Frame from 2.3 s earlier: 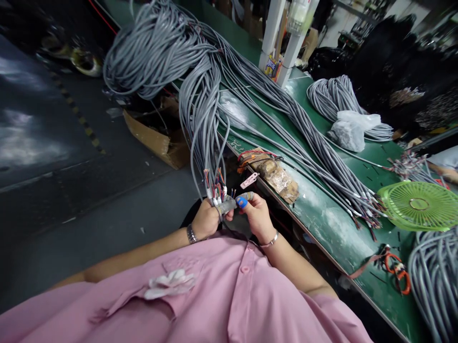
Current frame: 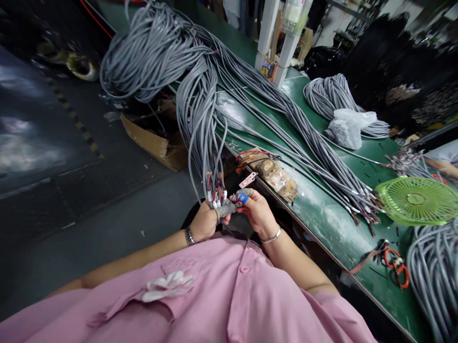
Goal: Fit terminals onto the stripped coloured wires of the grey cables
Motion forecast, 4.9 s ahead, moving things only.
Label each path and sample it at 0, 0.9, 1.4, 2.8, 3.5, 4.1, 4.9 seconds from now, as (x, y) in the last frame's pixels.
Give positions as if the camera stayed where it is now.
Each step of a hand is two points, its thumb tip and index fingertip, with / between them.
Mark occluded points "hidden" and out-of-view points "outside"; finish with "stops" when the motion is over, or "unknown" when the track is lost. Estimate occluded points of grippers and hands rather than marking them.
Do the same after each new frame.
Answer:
left hand: (233, 206)/(229, 212) (231, 192)/(229, 200) (235, 190)/(233, 195) (230, 195)/(228, 201) (231, 193)/(229, 199) (231, 191)/(229, 198) (230, 202)/(226, 207)
right hand: (239, 195)/(240, 195) (256, 177)/(244, 183) (258, 175)/(245, 180) (255, 177)/(247, 182) (259, 174)/(246, 179) (258, 176)/(247, 181) (246, 187)/(239, 196)

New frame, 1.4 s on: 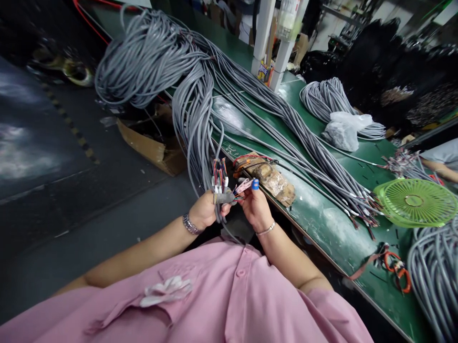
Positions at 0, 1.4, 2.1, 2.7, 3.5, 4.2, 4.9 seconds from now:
left hand: (232, 196)/(230, 201) (227, 202)/(225, 208) (228, 200)/(226, 205) (228, 198)/(225, 204) (227, 209)/(223, 214) (233, 213)/(230, 217) (229, 209)/(227, 212)
right hand: (255, 180)/(242, 185) (252, 183)/(244, 187) (256, 179)/(243, 185) (255, 182)/(244, 187) (243, 193)/(236, 202) (237, 202)/(235, 207) (231, 205)/(235, 206)

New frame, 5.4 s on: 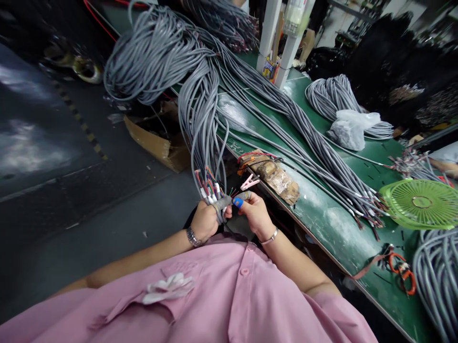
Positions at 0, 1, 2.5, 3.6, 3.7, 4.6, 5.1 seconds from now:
left hand: (230, 198)/(229, 204) (236, 194)/(236, 200) (235, 194)/(234, 199) (235, 194)/(233, 199) (235, 193)/(234, 199) (237, 207)/(234, 211) (236, 205)/(234, 209)
right hand: (235, 200)/(239, 200) (259, 175)/(248, 182) (257, 180)/(252, 189) (261, 180)/(249, 184) (260, 179)/(248, 183) (238, 200)/(239, 201) (237, 200)/(239, 199)

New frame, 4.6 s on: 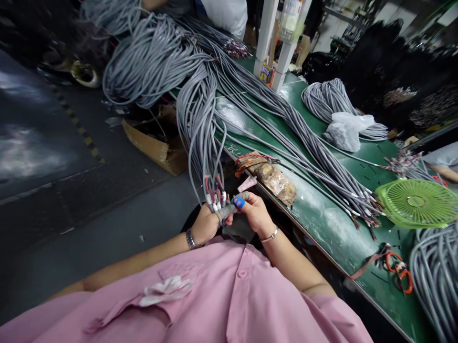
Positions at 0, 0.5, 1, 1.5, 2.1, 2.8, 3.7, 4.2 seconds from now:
bunch of grey cables with stripped coloured wires: (204, 149) (203, 150) (202, 148) (204, 147) (203, 147) (202, 155) (196, 154) (201, 171)
left hand: (234, 208)/(231, 213) (233, 206)/(231, 210) (230, 201)/(230, 206) (235, 198)/(235, 203) (234, 199)/(233, 203) (238, 213)/(235, 216) (225, 211)/(229, 201) (188, 216)/(198, 201)
right hand: (235, 202)/(237, 202) (234, 201)/(236, 201) (242, 195)/(241, 198) (258, 180)/(245, 186) (262, 178)/(245, 184) (241, 206)/(238, 207) (252, 219)/(248, 215) (226, 228)/(217, 218)

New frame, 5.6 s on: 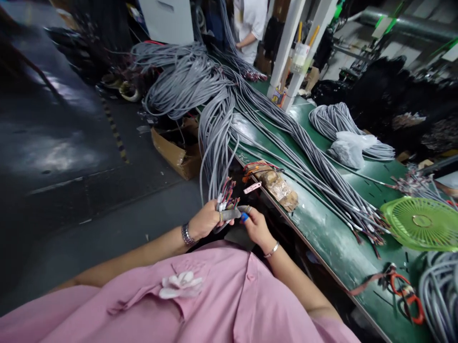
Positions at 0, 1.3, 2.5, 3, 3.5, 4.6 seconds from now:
left hand: (238, 213)/(234, 218) (237, 209)/(234, 215) (239, 210)/(236, 217) (238, 207)/(235, 213) (237, 200)/(235, 207) (238, 198)/(237, 205)
right hand: (242, 218)/(236, 212) (241, 203)/(242, 207) (239, 202)/(239, 204) (242, 201)/(243, 205) (263, 186)/(250, 191) (260, 184)/(252, 188)

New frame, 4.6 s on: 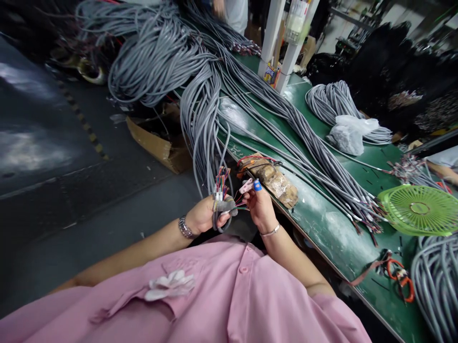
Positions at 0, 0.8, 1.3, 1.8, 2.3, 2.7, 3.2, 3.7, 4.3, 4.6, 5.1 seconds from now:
right hand: (257, 182)/(248, 187) (262, 180)/(246, 185) (257, 181)/(246, 185) (257, 179)/(247, 183) (254, 184)/(247, 187) (259, 179)/(247, 184) (258, 182)/(245, 187) (257, 181)/(244, 185) (260, 183)/(243, 187) (237, 203)/(238, 203) (236, 203)/(238, 204)

